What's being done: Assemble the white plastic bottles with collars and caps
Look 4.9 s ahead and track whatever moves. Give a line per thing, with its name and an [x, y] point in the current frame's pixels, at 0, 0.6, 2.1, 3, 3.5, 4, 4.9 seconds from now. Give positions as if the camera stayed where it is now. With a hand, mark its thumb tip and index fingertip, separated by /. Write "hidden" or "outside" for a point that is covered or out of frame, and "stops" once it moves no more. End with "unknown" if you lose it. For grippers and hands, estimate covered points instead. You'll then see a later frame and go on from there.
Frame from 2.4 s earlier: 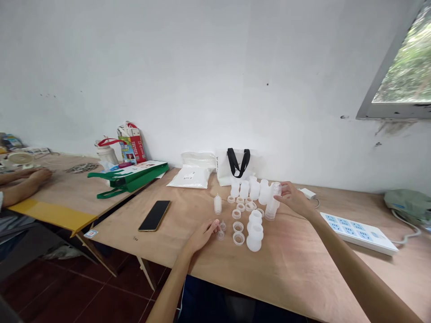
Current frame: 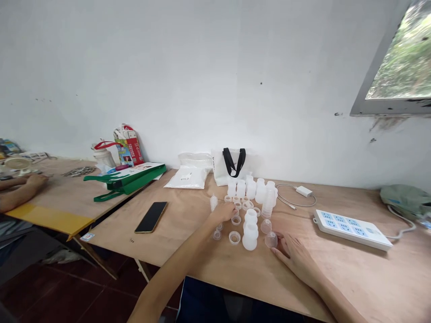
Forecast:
clear silicone nipple: [217, 234] [217, 234] [217, 234] [217, 234] [217, 234] [217, 235] [227, 236]
left hand: [238, 213]/[236, 209] [238, 208]/[239, 206] [236, 204]/[235, 193] [239, 242]/[237, 252] [237, 238]/[237, 251] [217, 236]/[214, 239] [232, 241]/[227, 236]
right hand: [275, 249]/[271, 236] [276, 248]/[272, 237] [278, 242]/[279, 227] [242, 254]/[241, 259] [241, 251]/[241, 248] [242, 252]/[237, 239] [241, 251]/[238, 248]

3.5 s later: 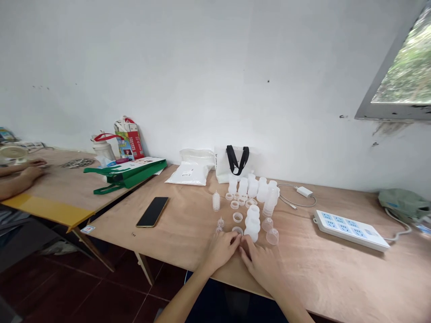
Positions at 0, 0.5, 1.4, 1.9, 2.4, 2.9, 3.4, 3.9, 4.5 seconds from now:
translucent screw collar: [237, 231] [237, 231] [239, 239] [239, 242] [238, 241] [238, 238] [241, 241] [240, 244] [239, 238]
clear silicone nipple: [219, 231] [219, 232] [230, 233] [241, 239] [244, 245] [243, 243] [243, 243] [240, 244] [239, 239]
left hand: [239, 235]/[238, 247] [219, 232]/[216, 235] [235, 237]/[230, 233] [239, 237]/[240, 233] [242, 253]/[239, 241] [237, 248]/[245, 237] [242, 252]/[248, 239] [244, 253]/[252, 242] [246, 249]/[249, 235]
right hand: [243, 248]/[242, 245] [243, 249]/[239, 236] [243, 248]/[240, 244] [245, 244]/[241, 241] [248, 243]/[246, 249] [248, 245]/[244, 247] [248, 244]/[246, 247] [246, 245]/[242, 247] [243, 247]/[239, 237]

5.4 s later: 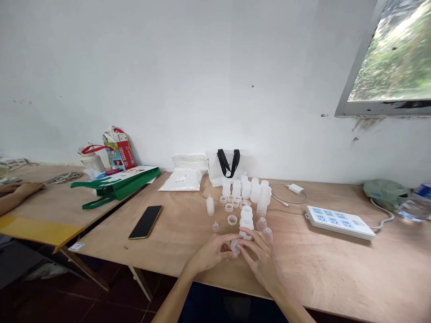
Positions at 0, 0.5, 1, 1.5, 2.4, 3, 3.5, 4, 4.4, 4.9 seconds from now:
translucent screw collar: [236, 247] [234, 242] [232, 242] [234, 241] [233, 240] [242, 243] [242, 245] [245, 248] [243, 249] [235, 250]
clear silicone nipple: [236, 249] [234, 242] [232, 242] [234, 241] [234, 242] [242, 244] [242, 245] [246, 249] [241, 250] [235, 251]
left hand: [241, 258]/[246, 241] [242, 254]/[244, 235] [240, 256]/[245, 238] [239, 251]/[242, 238] [237, 240]/[242, 238] [239, 247]/[250, 242] [236, 248]/[246, 250] [235, 256]/[248, 248] [236, 260]/[249, 257] [231, 252]/[243, 254]
right hand: [242, 246]/[237, 245] [242, 245]/[238, 240] [241, 254]/[230, 244] [240, 254]/[231, 247] [238, 252]/[230, 244] [240, 244]/[238, 238] [237, 245]/[239, 245] [237, 249]/[242, 251] [239, 254]/[242, 252] [232, 250]/[235, 250]

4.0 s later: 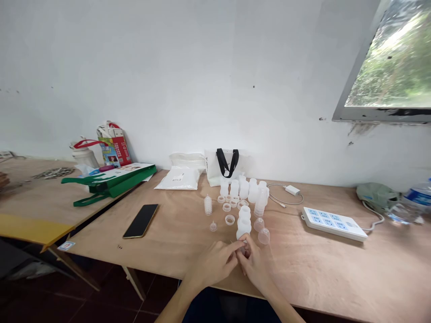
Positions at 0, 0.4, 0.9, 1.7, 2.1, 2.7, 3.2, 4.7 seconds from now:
translucent screw collar: [243, 248] [241, 249] [233, 250] [239, 245] [218, 215] [217, 221] [219, 224] [238, 238]
clear silicone nipple: [244, 249] [239, 250] [233, 251] [239, 245] [218, 215] [217, 221] [220, 224] [238, 235]
left hand: [233, 256]/[246, 248] [234, 260]/[246, 257] [229, 252]/[241, 254] [237, 252]/[247, 245] [218, 220]/[221, 208] [217, 221]/[221, 215] [219, 222]/[223, 219] [236, 233]/[242, 232]
right hand: [235, 248]/[239, 251] [236, 254]/[240, 252] [230, 250]/[232, 250] [235, 244]/[233, 243] [218, 216]/[215, 209] [218, 222]/[216, 213] [217, 223]/[216, 219] [240, 233]/[233, 227]

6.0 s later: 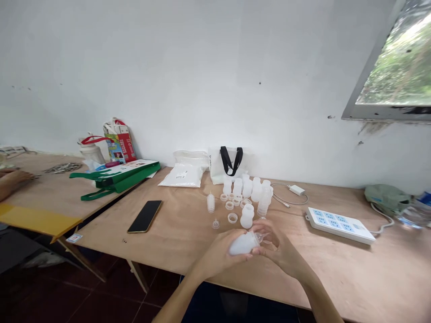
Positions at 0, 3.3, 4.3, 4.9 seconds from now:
white plastic bottle: [242, 245] [233, 233] [234, 240] [282, 227]
translucent screw collar: [255, 240] [236, 223] [246, 239] [290, 216]
clear silicone nipple: [261, 238] [237, 220] [253, 238] [294, 212]
clear dome cap: hidden [265, 230] [254, 239] [293, 213]
left hand: [252, 256]/[251, 237] [243, 245]/[240, 227] [248, 258]/[240, 235] [248, 263]/[246, 250]
right hand: [253, 247]/[251, 231] [264, 230]/[266, 230] [254, 245]/[254, 238] [276, 226]/[281, 224]

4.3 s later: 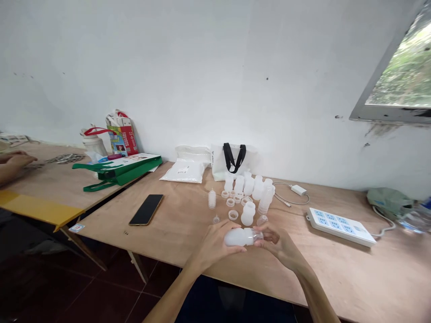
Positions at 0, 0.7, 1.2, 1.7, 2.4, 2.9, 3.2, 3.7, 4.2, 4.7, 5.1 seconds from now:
white plastic bottle: [236, 237] [284, 226] [293, 226] [302, 225] stops
translucent screw collar: [249, 236] [292, 215] [301, 216] [308, 217] stops
translucent screw collar: [233, 214] [233, 214] [233, 214] [233, 214] [233, 214] [233, 214] [233, 214] [233, 214] [231, 219] [225, 230] [225, 230]
clear silicone nipple: [256, 236] [297, 212] [305, 212] [311, 212] stops
clear silicone nipple: [216, 219] [216, 219] [216, 219] [216, 219] [216, 219] [216, 219] [218, 221] [220, 223] [219, 224] [215, 224] [225, 223]
clear dome cap: [257, 237] [296, 213] [304, 213] [310, 213] stops
left hand: [248, 255]/[241, 232] [248, 259]/[246, 246] [244, 244]/[245, 248] [243, 243]/[244, 248] [234, 238]/[243, 234] [234, 237]/[244, 233] [221, 223]/[223, 218] [221, 226]/[224, 218] [220, 226]/[227, 223] [218, 228]/[218, 227] [226, 226]/[224, 225]
right hand: [255, 243]/[254, 235] [277, 225]/[282, 223] unknown

